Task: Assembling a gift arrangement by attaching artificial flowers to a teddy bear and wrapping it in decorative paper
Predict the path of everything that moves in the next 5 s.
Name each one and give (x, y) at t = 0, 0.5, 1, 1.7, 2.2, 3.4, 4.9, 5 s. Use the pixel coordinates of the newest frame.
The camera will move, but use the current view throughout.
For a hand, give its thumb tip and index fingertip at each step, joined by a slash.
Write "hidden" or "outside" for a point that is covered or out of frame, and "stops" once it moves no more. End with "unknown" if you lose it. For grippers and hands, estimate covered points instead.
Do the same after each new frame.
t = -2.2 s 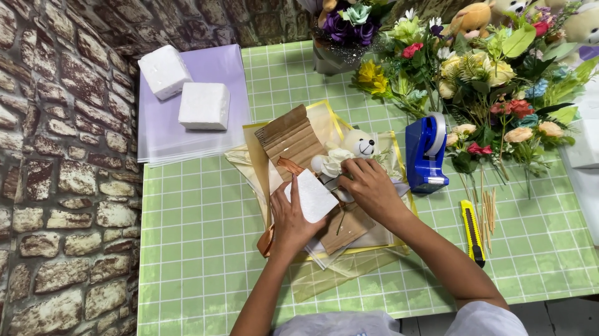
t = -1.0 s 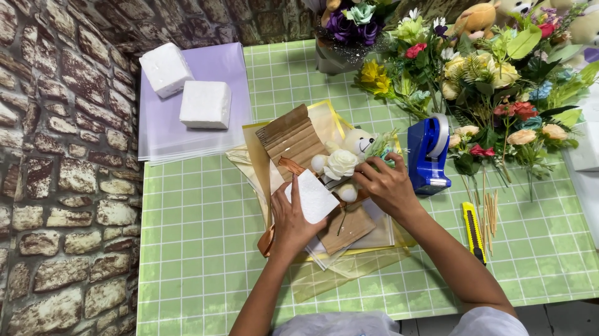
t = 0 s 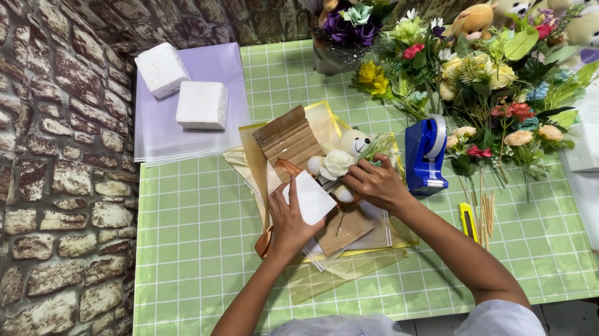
mint green flower sprig: (374, 150) (368, 155) (378, 161) (373, 161) (361, 167) (354, 177) (332, 160) (331, 160)
blue flower sprig with wire stem: (339, 224) (339, 224) (339, 224) (339, 224) (339, 224) (339, 224) (343, 181) (347, 178)
left hand: (326, 221)/(292, 176) (325, 220)/(292, 176) (326, 221)/(292, 176) (324, 221)/(293, 176) (324, 220)/(293, 176) (325, 220)/(291, 176) (321, 206)/(273, 178) (322, 205)/(273, 178)
right hand: (348, 171)/(353, 181) (343, 179)/(346, 184) (357, 172)/(363, 177) (352, 169)/(350, 179) (341, 176)/(345, 186) (390, 150)/(384, 132) (335, 190)/(338, 186) (342, 187)/(343, 184)

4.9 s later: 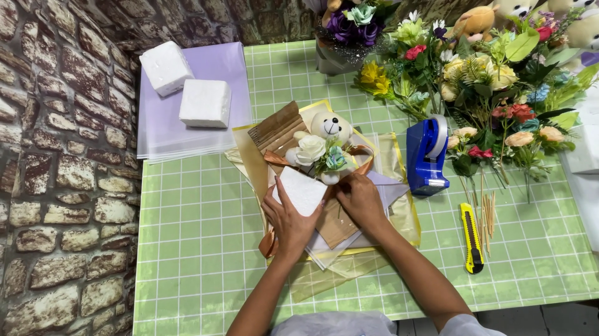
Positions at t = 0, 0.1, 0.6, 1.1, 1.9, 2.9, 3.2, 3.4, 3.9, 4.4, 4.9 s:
white foam block with teddy bear and white rose: (303, 190) (303, 190) (305, 191) (322, 195) (314, 194) (315, 191) (315, 182) stops
mint green flower sprig: (333, 160) (333, 159) (343, 163) (365, 176) (355, 179) stops
blue flower sprig with wire stem: (344, 180) (348, 177) (398, 136) (398, 158) (392, 169) (408, 147) (392, 149) (382, 157) (394, 148) (400, 148) (400, 143)
left hand: (322, 205)/(275, 176) (323, 204)/(275, 176) (324, 208)/(281, 175) (337, 219)/(306, 176) (328, 217)/(298, 173) (327, 215)/(299, 171) (327, 206)/(302, 161) stops
right hand: (336, 190)/(339, 186) (343, 187)/(344, 183) (389, 177)/(391, 178) (359, 188)/(378, 192) (370, 195)/(383, 191) (379, 162)/(369, 161) (330, 161)/(329, 157) (322, 163)/(323, 164) (341, 156)/(339, 160) (350, 158)/(352, 163) (345, 156)/(350, 161)

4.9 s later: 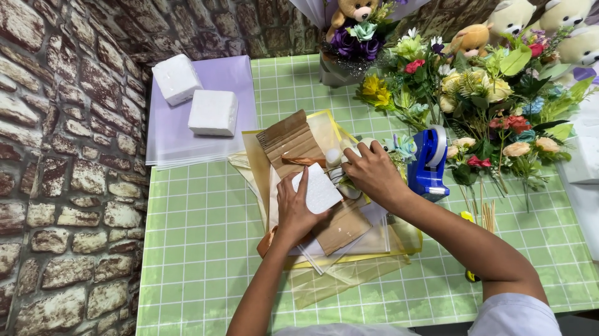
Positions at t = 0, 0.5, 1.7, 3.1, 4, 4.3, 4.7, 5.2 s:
blue flower sprig with wire stem: (402, 150) (402, 145) (403, 144) (380, 144) (375, 131) (344, 113) (373, 115) (383, 126)
right hand: (349, 163)/(354, 168) (351, 162)/(357, 166) (343, 164)/(347, 164) (330, 168)/(332, 168) (355, 154)/(353, 159) (341, 143)/(339, 150) (347, 152)/(349, 151) (350, 156)/(355, 155)

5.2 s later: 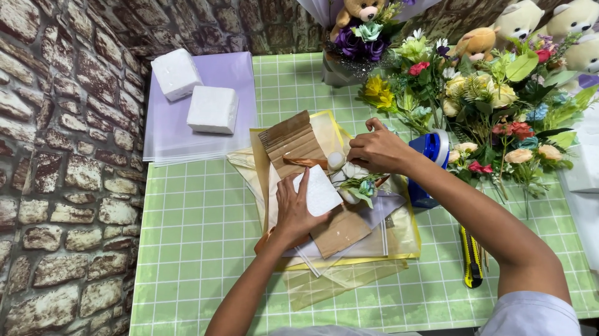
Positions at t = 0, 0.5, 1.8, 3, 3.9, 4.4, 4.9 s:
blue flower sprig with wire stem: (386, 129) (379, 118) (387, 145) (375, 141) (380, 146) (352, 163) (363, 154)
right hand: (351, 159)/(356, 157) (345, 153)/(349, 156) (340, 165)/(344, 166) (339, 165)/(344, 164) (342, 163)/(344, 167) (318, 178)/(316, 185) (332, 170)/(332, 174)

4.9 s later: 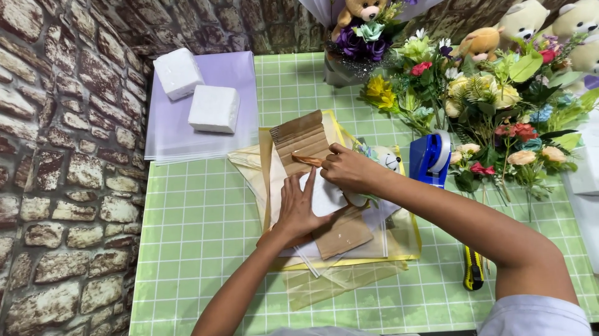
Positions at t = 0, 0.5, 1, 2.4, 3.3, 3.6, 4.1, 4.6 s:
mint green flower sprig: (369, 200) (369, 200) (369, 200) (369, 200) (373, 197) (370, 206) (363, 193) (358, 190)
blue flower sprig with wire stem: (365, 154) (382, 152) (386, 156) (388, 149) (387, 143) (390, 146) (389, 142) (411, 151)
left hand: (335, 218)/(315, 168) (335, 219)/(315, 170) (335, 219)/(316, 170) (335, 219)/(316, 170) (328, 228)/(318, 176) (324, 235)/(318, 181) (323, 223)/(310, 171) (321, 221)/(306, 171)
right hand: (333, 170)/(334, 174) (343, 164)/(345, 171) (346, 173)/(350, 176) (347, 173)/(352, 172) (347, 174)/(355, 176) (350, 183)/(356, 181) (345, 174)/(354, 173) (360, 151)/(363, 155)

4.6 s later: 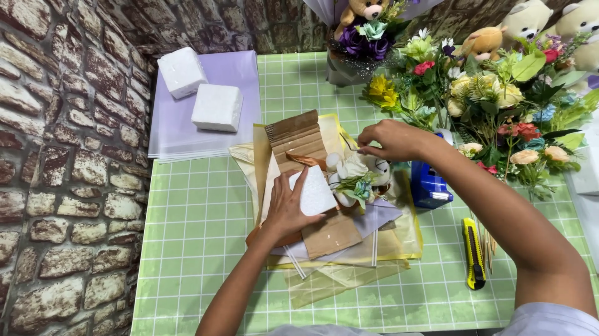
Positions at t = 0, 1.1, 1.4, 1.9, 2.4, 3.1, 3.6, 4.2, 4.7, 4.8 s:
blue flower sprig with wire stem: (412, 149) (385, 157) (386, 156) (387, 156) (384, 157) (376, 158) (415, 133) (387, 127) (403, 162) (407, 167)
left hand: (322, 220)/(307, 170) (308, 182)/(318, 175) (309, 184)/(320, 178) (307, 182)/(321, 180) (309, 183)/(321, 186) (310, 187)/(321, 192) (330, 223)/(304, 161) (314, 219)/(309, 171) stops
right hand: (360, 150)/(364, 153) (336, 175)/(330, 179) (339, 177)/(331, 179) (341, 179)/(333, 182) (341, 182)/(331, 186) (341, 186)/(330, 191) (362, 151)/(355, 153) (336, 164)/(338, 163) (345, 169)/(349, 169) (347, 167)/(350, 168)

